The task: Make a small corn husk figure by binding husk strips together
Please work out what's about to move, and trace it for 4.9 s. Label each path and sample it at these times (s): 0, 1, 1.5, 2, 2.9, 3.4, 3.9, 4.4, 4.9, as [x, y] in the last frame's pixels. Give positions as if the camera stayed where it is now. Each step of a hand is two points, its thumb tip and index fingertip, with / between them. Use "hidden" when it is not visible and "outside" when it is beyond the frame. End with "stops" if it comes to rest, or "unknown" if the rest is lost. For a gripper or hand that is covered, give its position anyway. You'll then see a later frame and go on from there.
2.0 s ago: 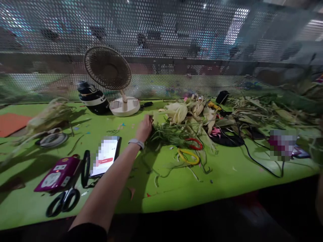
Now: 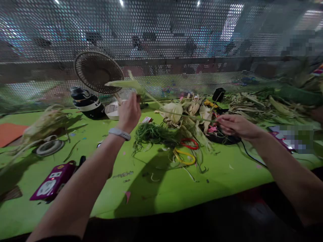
pale corn husk bundle: [129, 85] [161, 125] [165, 126] [164, 127] [162, 127] [166, 125] [165, 127] [167, 133] [168, 136]
black scissors: [61, 205] [61, 205] [61, 205] [61, 205] [61, 205] [61, 205] [61, 205] [61, 205] [49, 215]
left hand: [142, 102]/[142, 102] [158, 123]/[160, 123] [161, 128]/[162, 130] unknown

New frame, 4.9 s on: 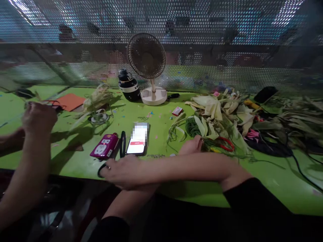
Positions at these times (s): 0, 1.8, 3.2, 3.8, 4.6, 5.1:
pale corn husk bundle: [201, 129] hidden [198, 128] [187, 118] [191, 114] [190, 115]
black scissors: [104, 169] [118, 107] stops
thin green binding strand: hidden [184, 156] [189, 156] [183, 153] [187, 143] [187, 142]
left hand: [204, 142]/[203, 143] [188, 126]/[193, 131] [197, 129]/[194, 132] [185, 121]/[183, 125] [191, 132]/[191, 130] [188, 126]/[189, 130]
right hand: [114, 180]/[109, 175] [181, 120]/[177, 121] [199, 125]/[202, 129] [189, 111]/[192, 115] [188, 122]/[192, 126] [187, 123]/[189, 127]

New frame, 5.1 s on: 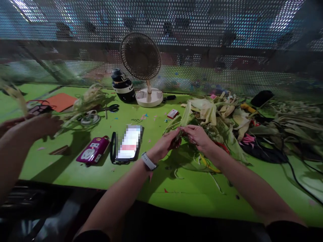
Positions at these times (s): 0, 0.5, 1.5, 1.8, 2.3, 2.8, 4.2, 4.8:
pale corn husk bundle: [184, 120] [181, 119] [172, 113] [171, 114] [184, 121] [179, 122] [176, 122] [171, 117]
thin green binding strand: [180, 148] [179, 146] [167, 139] [167, 135] [177, 139] [176, 139] [174, 138] [170, 138]
left hand: [181, 131]/[183, 135] [181, 131]/[181, 135] [167, 121]/[169, 126] [168, 122]/[170, 128] [183, 125]/[182, 131] [179, 125]/[178, 131] [176, 128]/[173, 133] [173, 125]/[172, 132]
right hand: [181, 128]/[183, 132] [180, 129]/[183, 135] [249, 102]/[251, 111] [234, 124]/[240, 127] [175, 134]/[177, 135] [176, 134]/[180, 136] [175, 137]/[179, 136] [169, 133]/[171, 133]

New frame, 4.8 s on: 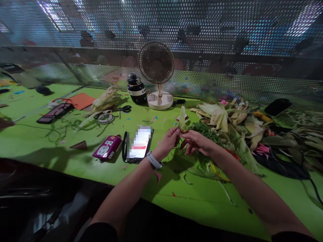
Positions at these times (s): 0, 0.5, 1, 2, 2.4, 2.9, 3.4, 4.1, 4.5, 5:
pale corn husk bundle: [183, 121] [189, 122] [190, 122] [193, 126] stops
thin green binding strand: [181, 141] [186, 141] [186, 141] [189, 141] stops
left hand: [184, 129]/[182, 135] [189, 133]/[186, 138] [189, 134]/[187, 138] [191, 137]/[188, 141] [191, 137]/[188, 141] [191, 139]/[189, 142] [188, 134]/[190, 141] [192, 138]/[189, 143] stops
right hand: [180, 136]/[181, 137] [183, 130]/[185, 132] [184, 130]/[187, 134] [190, 138]/[191, 141] [190, 137]/[193, 139] stops

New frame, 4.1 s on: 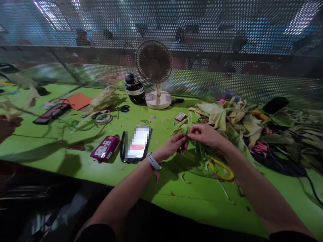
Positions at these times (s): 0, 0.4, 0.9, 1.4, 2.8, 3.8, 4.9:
pale corn husk bundle: [188, 124] [189, 125] [189, 125] [188, 124] [188, 126] [205, 136] [180, 130]
thin green binding strand: [187, 139] [187, 139] [187, 139] [186, 139] [186, 139] [188, 140] [181, 146]
left hand: [190, 138]/[187, 142] [187, 138]/[184, 141] [189, 138]/[185, 141] [190, 137]/[186, 142] [187, 136]/[185, 139] [184, 138]/[183, 141] [176, 132]/[176, 136]
right hand: [188, 136]/[192, 137] [187, 136]/[191, 138] [187, 135]/[191, 137] [187, 135]/[191, 137] [187, 134]/[191, 135] [179, 133]/[185, 137] [184, 146]/[191, 151]

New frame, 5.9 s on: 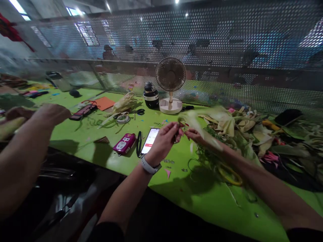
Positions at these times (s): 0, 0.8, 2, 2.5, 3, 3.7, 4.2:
pale corn husk bundle: [196, 124] [189, 127] [198, 125] [189, 125] [198, 133] [195, 128] [195, 128]
thin green binding strand: [192, 148] [194, 149] [196, 156] [190, 147] [197, 150] [196, 147] [195, 146]
left hand: [181, 127]/[183, 130] [179, 135]/[181, 136] [182, 136]/[186, 129] [178, 136]/[184, 129] [189, 141]/[192, 136] [195, 141]/[195, 140] [196, 138]/[194, 137]

